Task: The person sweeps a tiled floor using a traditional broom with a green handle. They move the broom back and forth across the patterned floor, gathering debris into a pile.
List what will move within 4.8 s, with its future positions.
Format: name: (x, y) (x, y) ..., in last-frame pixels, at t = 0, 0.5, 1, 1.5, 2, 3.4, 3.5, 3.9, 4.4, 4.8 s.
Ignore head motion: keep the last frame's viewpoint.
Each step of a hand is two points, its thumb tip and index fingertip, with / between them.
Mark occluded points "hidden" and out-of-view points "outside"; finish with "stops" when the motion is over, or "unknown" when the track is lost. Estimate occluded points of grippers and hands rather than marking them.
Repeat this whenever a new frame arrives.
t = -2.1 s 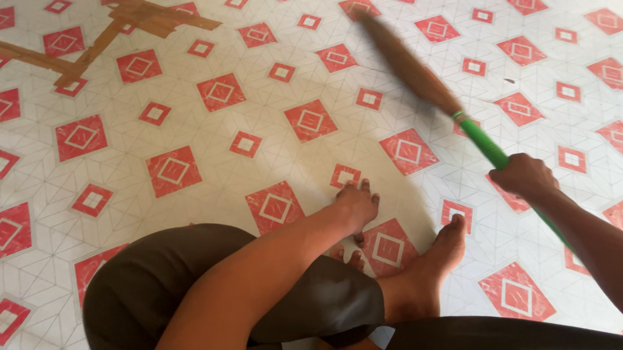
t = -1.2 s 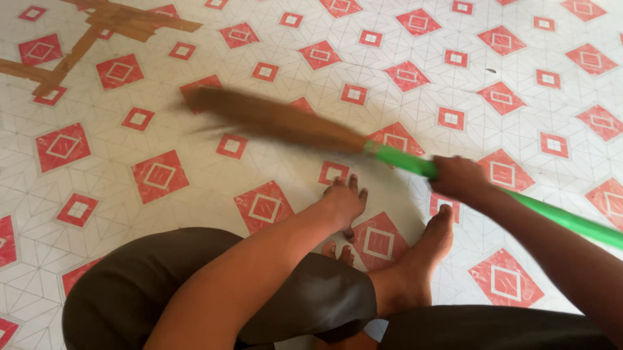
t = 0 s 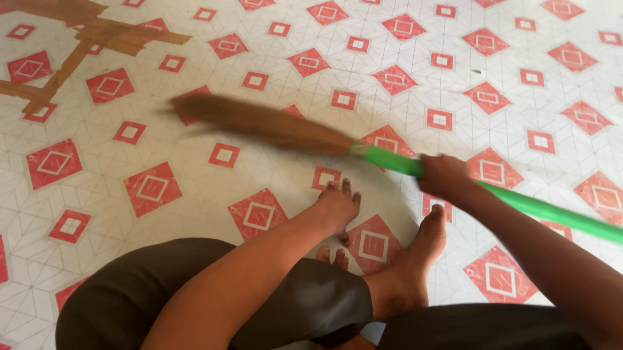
grass broom with green handle: (376, 156) (477, 116) (343, 167) (507, 152) (426, 174) (522, 202) (508, 206) (559, 208) (507, 189) (505, 176)
left hand: (344, 247)/(358, 189) (342, 248)/(355, 190) (343, 245)/(356, 190) (351, 236)/(364, 212) (401, 246)/(417, 230) (464, 275)/(501, 230) (466, 274)/(501, 230) (470, 274)/(515, 230) (477, 259)/(522, 228) (491, 241)/(519, 215)
right hand: (422, 176)/(423, 169) (484, 168)/(494, 169) (390, 183)/(392, 173) (521, 200)/(530, 201) (479, 197)/(481, 184) (560, 246)/(570, 241) (550, 246)/(560, 243) (590, 253)/(603, 253) (559, 220)/(565, 208) (544, 215)/(556, 207)

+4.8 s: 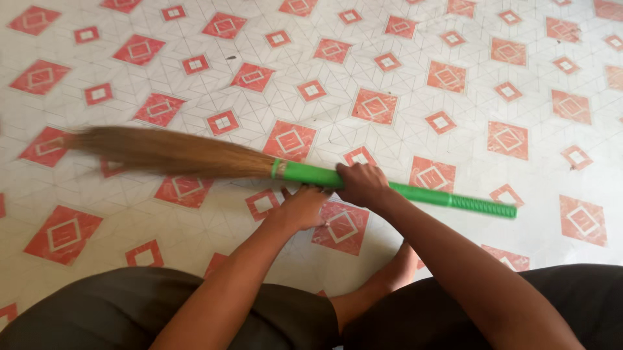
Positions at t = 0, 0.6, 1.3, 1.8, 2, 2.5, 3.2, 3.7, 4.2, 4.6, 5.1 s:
grass broom with green handle: (295, 172) (295, 167) (400, 133) (313, 178) (338, 170) (362, 131) (356, 136) (373, 125) (343, 104) (325, 107) (277, 114)
left hand: (325, 228)/(331, 190) (322, 231)/(326, 198) (320, 231)/(318, 201) (323, 226)/(323, 197) (324, 227)/(323, 196) (324, 228)/(322, 196) (324, 226)/(322, 197) (325, 227)/(324, 197) (356, 184)/(375, 194) (329, 181)/(338, 191) (316, 192)/(322, 197)
right hand: (339, 185)/(343, 174) (336, 187)/(341, 176) (426, 166)/(434, 162) (357, 189)/(360, 181) (380, 187)/(382, 179) (383, 168)/(397, 161) (372, 162)/(381, 159) (382, 169)/(399, 144) (355, 145)/(350, 147) (334, 176)/(328, 184) (316, 184)/(312, 190)

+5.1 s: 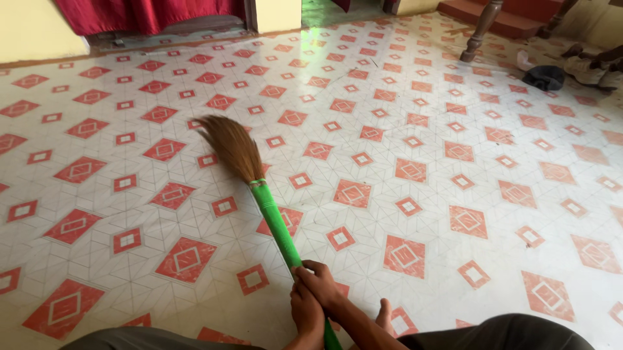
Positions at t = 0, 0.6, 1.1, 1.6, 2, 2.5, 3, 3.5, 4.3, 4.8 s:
grass broom with green handle: (266, 200) (347, 187) (240, 209) (311, 185) (266, 208) (184, 238) (186, 235) (134, 259) (161, 247) (163, 244)
left hand: (299, 278)/(306, 281) (331, 260)/(337, 274) (304, 275)/(312, 283) (306, 275)/(312, 286) (281, 299)/(297, 309) (247, 319)/(258, 320) (208, 317)/(226, 323) (206, 327)/(219, 321) (207, 335)/(221, 327) (202, 347)/(217, 338)
right hand: (298, 270)/(294, 275) (335, 240)/(326, 250) (285, 285)/(290, 281) (300, 263)/(298, 266) (273, 284)/(277, 282) (234, 320)/(235, 316) (204, 306)/(207, 307) (189, 337)/(193, 330) (204, 325)/(205, 316) (204, 332)/(203, 326)

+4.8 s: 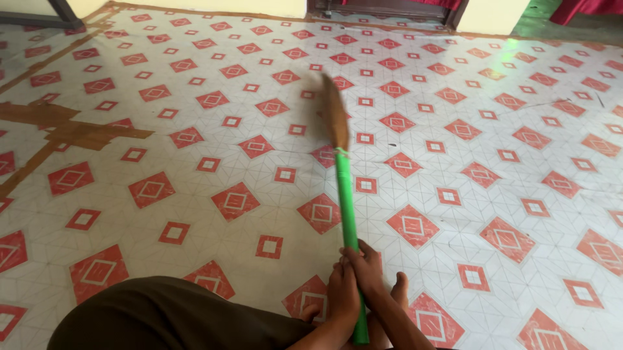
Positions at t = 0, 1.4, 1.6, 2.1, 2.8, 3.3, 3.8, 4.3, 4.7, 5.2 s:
grass broom with green handle: (344, 170) (305, 162) (307, 178) (181, 206) (220, 183) (192, 197) (149, 193) (229, 184) (150, 228) (184, 163)
left hand: (346, 259)/(351, 261) (298, 248)/(306, 260) (296, 256)/(304, 271) (225, 272)/(243, 266) (228, 264)/(243, 277) (227, 278)/(250, 277) (216, 280)/(223, 266) (244, 260)/(262, 263) (228, 293)/(243, 288) (233, 265)/(247, 261)
right hand: (346, 250)/(343, 247) (303, 235)/(299, 235) (298, 243)/(296, 244) (224, 263)/(226, 267) (230, 252)/(236, 250) (225, 264)/(229, 261) (212, 271)/(209, 257) (239, 246)/(238, 249) (211, 284)/(211, 283) (226, 249)/(222, 249)

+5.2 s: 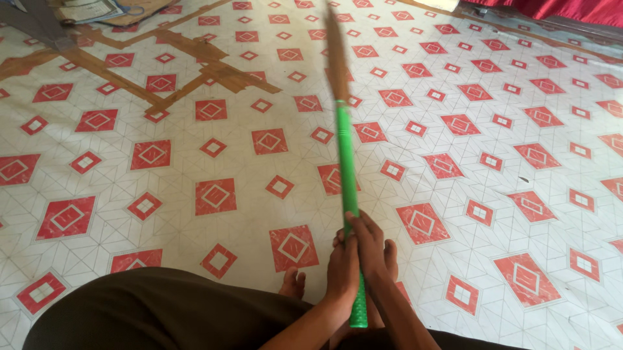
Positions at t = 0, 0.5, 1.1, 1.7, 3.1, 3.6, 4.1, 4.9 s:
grass broom with green handle: (344, 124) (331, 156) (263, 145) (282, 145) (269, 194) (303, 152) (289, 196) (283, 168)
left hand: (351, 235)/(357, 237) (342, 239)/(360, 245) (281, 218)/(296, 220) (311, 223)/(328, 234) (182, 285)/(203, 238) (186, 275)/(204, 231) (186, 270)/(203, 230) (181, 272)/(201, 231)
right hand: (351, 218)/(344, 216) (341, 225)/(339, 229) (281, 207)/(278, 212) (281, 178)/(293, 182) (311, 202)/(315, 194) (335, 188)/(342, 184) (333, 206)/(336, 202) (325, 189)/(329, 181)

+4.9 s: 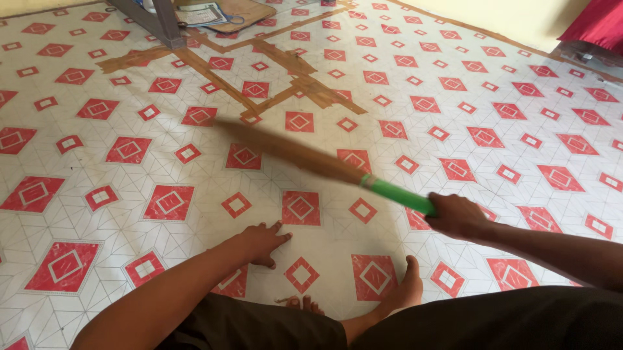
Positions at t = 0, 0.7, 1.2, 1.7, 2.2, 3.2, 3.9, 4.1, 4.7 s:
grass broom with green handle: (383, 189) (402, 182) (395, 171) (302, 222) (318, 169) (305, 177) (266, 222) (296, 201) (304, 158)
left hand: (269, 269)/(289, 233) (266, 264)/(285, 234) (265, 255)/(272, 234) (240, 277)/(240, 258) (173, 301)/(188, 249) (193, 304)/(203, 255) (202, 292)/(200, 272) (202, 284)/(206, 271) (203, 274)/(206, 255)
right hand: (427, 218)/(430, 211) (443, 215)/(447, 211) (434, 204)/(440, 201) (352, 229)/(351, 216) (362, 191)/(364, 184) (350, 193)/(355, 188) (318, 217)/(311, 203) (346, 203)/(343, 194) (340, 184)/(350, 175)

